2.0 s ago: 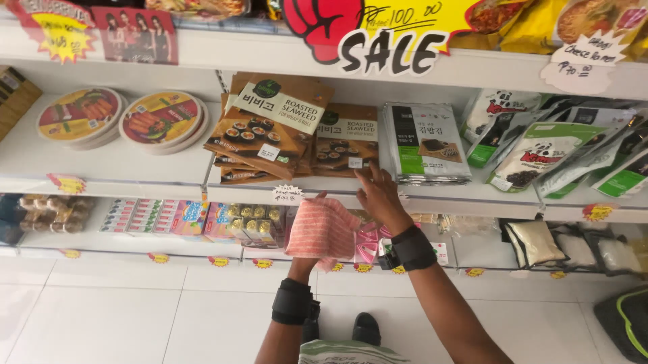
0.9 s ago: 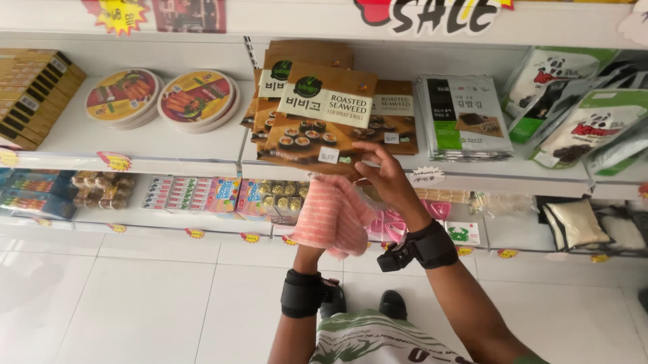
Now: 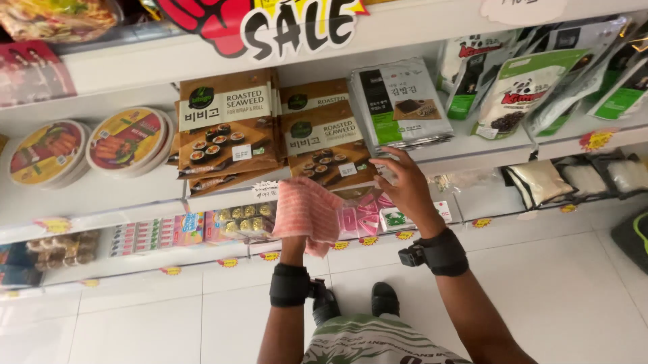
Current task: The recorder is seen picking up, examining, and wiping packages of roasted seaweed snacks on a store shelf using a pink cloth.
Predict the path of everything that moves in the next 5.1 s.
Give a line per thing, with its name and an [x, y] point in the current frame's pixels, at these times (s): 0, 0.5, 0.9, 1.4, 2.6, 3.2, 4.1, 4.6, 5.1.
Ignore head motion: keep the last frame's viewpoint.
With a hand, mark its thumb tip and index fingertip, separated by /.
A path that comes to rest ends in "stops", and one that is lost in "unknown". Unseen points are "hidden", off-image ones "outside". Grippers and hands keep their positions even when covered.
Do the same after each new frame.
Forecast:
pink striped cloth: [308, 212] [303, 225] [312, 209] [321, 209] [240, 229] [275, 215] [324, 200] stops
brown roasted seaweed pack: [327, 149] [333, 150] [327, 134] [329, 129] [291, 151] [291, 151] hidden hidden hidden
brown roasted seaweed pack: [228, 123] [228, 123] [228, 123] [228, 123] [215, 141] [276, 126] [335, 119] [329, 120] [329, 124]
left hand: [315, 225]/[313, 206] [312, 215]/[310, 195] [327, 201]/[317, 182] [333, 205]/[321, 177] [237, 207]/[222, 185] [265, 177]/[257, 178] [337, 202]/[318, 174] [335, 200]/[291, 168] [327, 188]/[323, 175]
right hand: [376, 179]/[372, 160] [359, 188]/[350, 170] [351, 182]/[346, 157] [353, 181]/[355, 157] [286, 184]/[280, 161] [343, 164]/[336, 155] [367, 164]/[367, 150] [363, 172]/[356, 148] [362, 171]/[356, 147]

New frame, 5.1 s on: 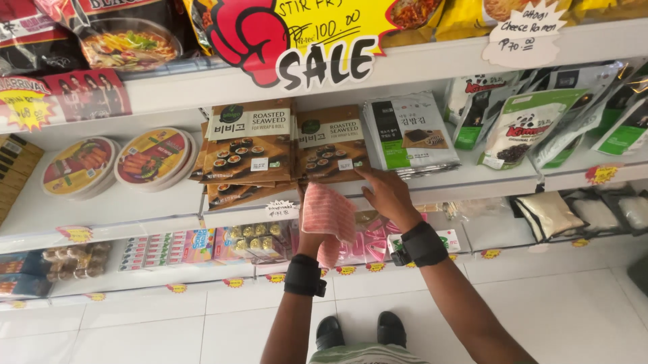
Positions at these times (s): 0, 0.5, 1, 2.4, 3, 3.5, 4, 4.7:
pink striped cloth: [328, 214] [330, 215] [331, 216] [261, 229] [334, 234] [335, 232] [333, 229] [334, 218]
brown roasted seaweed pack: [331, 145] [332, 144] [332, 145] [317, 159] hidden hidden hidden hidden
brown roasted seaweed pack: [249, 142] [249, 142] [249, 142] [245, 150] [329, 152] [337, 153] [338, 149] [339, 140]
left hand: [330, 206]/[326, 193] [332, 205]/[330, 193] [333, 209]/[332, 196] [263, 219]/[248, 195] [341, 229]/[342, 201] [344, 235]/[341, 213] [341, 220]/[331, 194] [334, 210]/[332, 195]
right hand: [363, 189]/[357, 166] [364, 192]/[359, 167] [363, 191]/[359, 166] [287, 194]/[285, 186] [380, 194]/[381, 184] [381, 200]/[379, 189] [371, 200]/[370, 178] [366, 197]/[367, 170]

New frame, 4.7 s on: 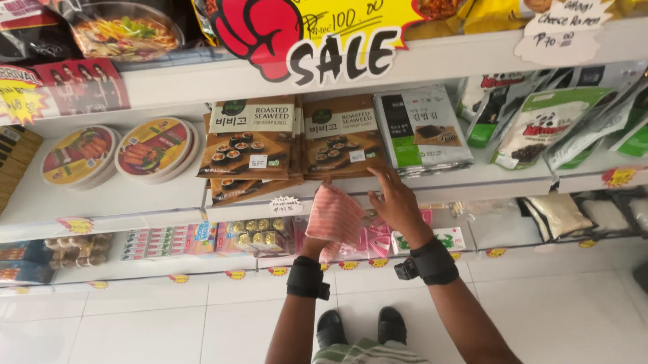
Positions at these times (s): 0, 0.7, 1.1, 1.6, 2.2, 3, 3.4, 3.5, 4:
pink striped cloth: [335, 214] [313, 228] [237, 228] [247, 220] [323, 213] [332, 209] [333, 214] [332, 214] [318, 223]
brown roasted seaweed pack: [342, 134] [326, 144] [326, 144] [326, 144] hidden hidden hidden hidden hidden
brown roasted seaweed pack: [249, 136] [249, 136] [249, 136] [247, 133] [324, 130] [341, 132] [339, 137] [337, 139] [329, 140]
left hand: [335, 206]/[334, 190] [304, 198]/[306, 199] [248, 206]/[262, 197] [244, 212]/[244, 197] [331, 208]/[324, 186] [321, 190]/[333, 188] [332, 196]/[332, 188] [335, 197]/[323, 180] [308, 198]/[322, 193]
right hand: [370, 194]/[370, 167] [350, 202]/[345, 170] [294, 202]/[284, 169] [289, 200]/[277, 178] [379, 183]/[373, 163] [375, 183]/[379, 155] [370, 183]/[375, 156] [370, 184]/[372, 158] [355, 187]/[356, 161]

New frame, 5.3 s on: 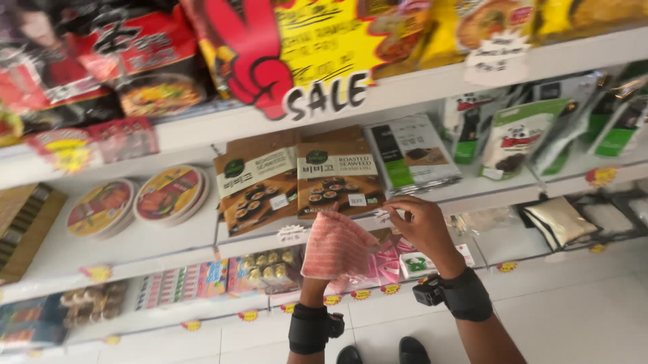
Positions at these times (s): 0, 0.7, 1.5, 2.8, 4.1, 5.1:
pink striped cloth: [337, 247] [339, 249] [338, 237] [287, 254] [343, 245] [318, 248]
brown roasted seaweed pack: [258, 186] [258, 186] [258, 186] [253, 187] [344, 164] [340, 173]
left hand: [339, 240]/[336, 222] [329, 222]/[338, 226] [324, 220]/[334, 218] [275, 238]/[273, 220] [327, 223]/[336, 217] [320, 236]/[310, 217]
right hand: [388, 214]/[385, 205] [391, 211]/[386, 197] [371, 211]/[368, 190] [320, 216]/[307, 201] [381, 208]/[379, 186] [347, 206]/[336, 184]

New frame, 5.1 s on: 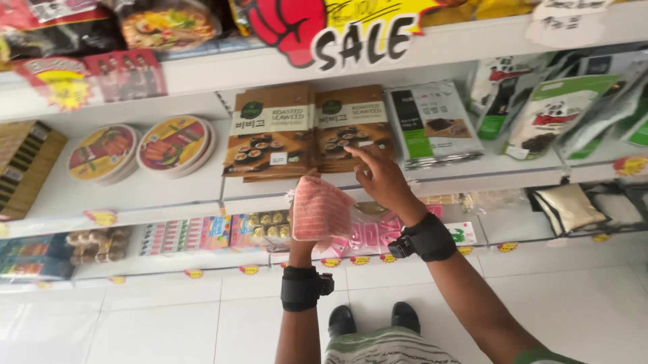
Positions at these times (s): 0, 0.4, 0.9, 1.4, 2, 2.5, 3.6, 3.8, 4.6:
pink striped cloth: [321, 210] [292, 218] [299, 232] [350, 221] [347, 219] [339, 200] [354, 220] [364, 213] [379, 198]
brown roasted seaweed pack: [269, 130] [276, 133] [311, 158] [379, 159] [376, 153] [361, 136] [365, 120] stops
white and green seaweed pack: [433, 122] [433, 122] [433, 122] [433, 122] [433, 122] [433, 122] [445, 117] [449, 116] [462, 129]
left hand: [324, 199]/[316, 179] [308, 210]/[273, 180] [289, 210]/[291, 191] [347, 203]/[356, 183] [348, 212]/[347, 201] [333, 184]/[337, 175] [359, 202]/[354, 187] [369, 209]/[356, 190] [371, 204]/[371, 185]
right hand: [356, 170]/[346, 145] [318, 195]/[305, 168] [368, 198]/[359, 190] [428, 203]/[421, 193] [423, 196]/[417, 182] [402, 176]/[397, 160] [427, 171]/[427, 151] [426, 168]/[429, 148] [445, 175]/[444, 162]

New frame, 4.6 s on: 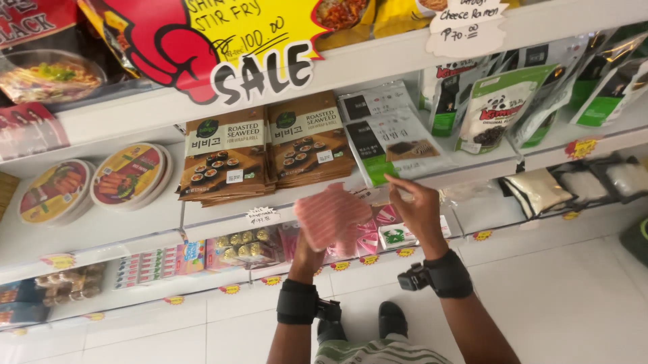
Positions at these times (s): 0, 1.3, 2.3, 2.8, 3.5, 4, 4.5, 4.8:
pink striped cloth: [332, 217] [292, 210] [267, 234] [299, 217] [297, 232] [295, 240] [297, 237] [297, 226]
white and green seaweed pack: [395, 145] [342, 221] [363, 199] [342, 211] [361, 176] [354, 183] [342, 223] [337, 238]
left hand: [323, 225]/[324, 204] [296, 201]/[288, 185] [298, 237]/[278, 211] [307, 210]/[306, 205] [302, 228]/[299, 216] [305, 231]/[297, 211] [308, 241]/[299, 221] [307, 234]/[295, 213]
right hand: [390, 189]/[389, 176] [374, 228]/[364, 217] [392, 215]/[386, 199] [380, 216]/[368, 212] [397, 192]/[384, 183] [394, 197]/[391, 183] [354, 208]/[358, 179] [337, 212]/[339, 202]

